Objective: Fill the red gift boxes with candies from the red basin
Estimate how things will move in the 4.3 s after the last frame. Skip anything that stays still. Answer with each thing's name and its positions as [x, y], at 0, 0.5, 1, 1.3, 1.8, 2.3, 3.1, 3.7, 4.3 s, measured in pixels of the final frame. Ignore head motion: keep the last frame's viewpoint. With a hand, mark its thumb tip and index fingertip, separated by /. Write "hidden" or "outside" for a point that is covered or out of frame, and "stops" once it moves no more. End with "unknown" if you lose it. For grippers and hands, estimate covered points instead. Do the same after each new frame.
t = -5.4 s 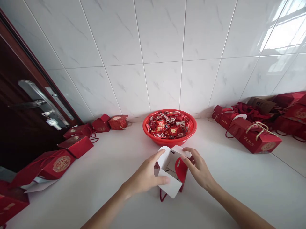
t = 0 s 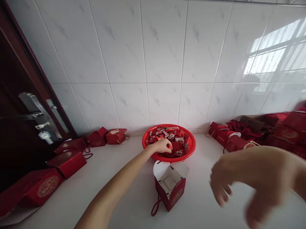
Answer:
handful of wrapped candies: hidden hidden hidden [173, 137] [181, 136] stops
left hand: [169, 152]/[171, 152] [167, 156]/[172, 154] [168, 144]/[173, 139] [169, 142]/[171, 134] [170, 148]/[172, 146] [173, 146]/[172, 144] [166, 137]/[169, 138] [171, 150]/[166, 141] [165, 150]/[162, 151]

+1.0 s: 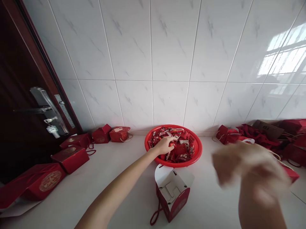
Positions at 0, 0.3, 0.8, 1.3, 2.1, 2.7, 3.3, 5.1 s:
handful of wrapped candies: hidden [177, 139] [187, 139] [190, 140] [191, 139] [190, 140] stops
left hand: [172, 146]/[178, 141] [173, 143]/[176, 136] [174, 150]/[176, 148] [178, 148]/[176, 145] [170, 138]/[173, 139] [175, 152]/[170, 142] [169, 152]/[165, 152] [169, 151]/[174, 152]
right hand: [227, 175]/[215, 168] [175, 139]/[176, 138] [183, 134]/[185, 138] [189, 133]/[190, 135] [188, 130]/[190, 136] [187, 130]/[188, 137] [186, 130]/[187, 137] [185, 131]/[185, 137]

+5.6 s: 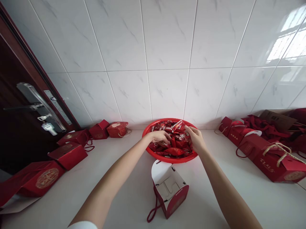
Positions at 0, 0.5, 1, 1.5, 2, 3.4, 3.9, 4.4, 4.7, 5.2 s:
handful of wrapped candies: [187, 134] [185, 134] [179, 133] [180, 131] [181, 131] [185, 131] stops
left hand: [169, 145]/[172, 142] [172, 135]/[173, 129] [175, 131]/[173, 128] [176, 129]/[175, 126] [173, 126]/[175, 127] [177, 141]/[177, 139] [177, 143]/[176, 140] [174, 131]/[172, 126] [175, 126]/[171, 127] [169, 130]/[173, 125]
right hand: [184, 125]/[185, 131] [180, 127]/[182, 132] [176, 130]/[179, 136] [178, 132]/[182, 129] [180, 129]/[180, 128] [181, 130]/[184, 128] stops

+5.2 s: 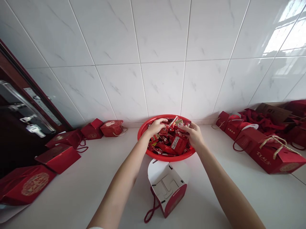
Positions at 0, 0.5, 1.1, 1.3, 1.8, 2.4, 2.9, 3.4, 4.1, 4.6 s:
left hand: [165, 127]/[170, 122] [163, 140]/[168, 140] [171, 128]/[172, 128] [172, 124]/[172, 123] [165, 126]/[168, 124] [156, 151]/[161, 147] [156, 142]/[163, 133] [163, 133]/[162, 124] [172, 116]/[171, 120] [172, 144]/[177, 143]

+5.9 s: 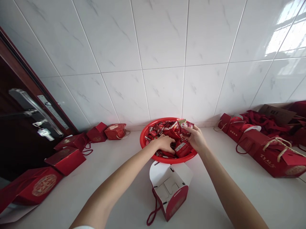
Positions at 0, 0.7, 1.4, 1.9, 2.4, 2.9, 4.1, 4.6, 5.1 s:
handful of wrapped candies: [185, 127] [185, 127] [186, 126] [185, 127] [186, 127] [186, 126] [178, 152] [177, 173] [172, 165]
left hand: [174, 154]/[175, 149] [174, 158]/[173, 154] [175, 135]/[172, 134] [174, 129]/[169, 130] [164, 131]/[161, 131] [169, 123]/[170, 125] [168, 167]/[173, 150] [165, 161]/[167, 157] [154, 195]/[159, 172]
right hand: [183, 126]/[184, 125] [183, 126]/[184, 124] [183, 126]/[184, 124] [183, 126]/[184, 124] [183, 126]/[185, 125] [183, 126]/[184, 124] [180, 157]/[179, 152] [175, 181]/[176, 177] [164, 174]/[172, 167]

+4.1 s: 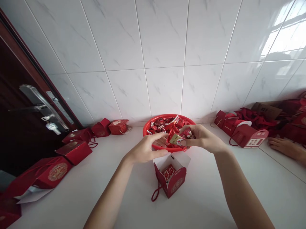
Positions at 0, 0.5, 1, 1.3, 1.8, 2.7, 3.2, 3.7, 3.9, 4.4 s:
small red gift box with white lining and red cord: [171, 176] [171, 176] [171, 178] [171, 179] [172, 179] [172, 182] [175, 182] stops
handful of wrapped candies: [178, 137] [177, 156] [173, 151] [173, 152] [167, 181] [167, 181] hidden hidden hidden hidden
left hand: [169, 153]/[173, 139] [167, 148]/[168, 146] [157, 176]/[161, 160] [155, 183]/[161, 162] [155, 185]/[160, 166] [156, 184]/[167, 162] [168, 173]/[176, 155] [172, 179]/[165, 171] unknown
right hand: [179, 143]/[179, 139] [174, 164]/[176, 161] [166, 159]/[172, 154] [171, 147]/[174, 148] [176, 150]/[175, 149] [175, 186]/[180, 174] [187, 174]/[187, 180] unknown

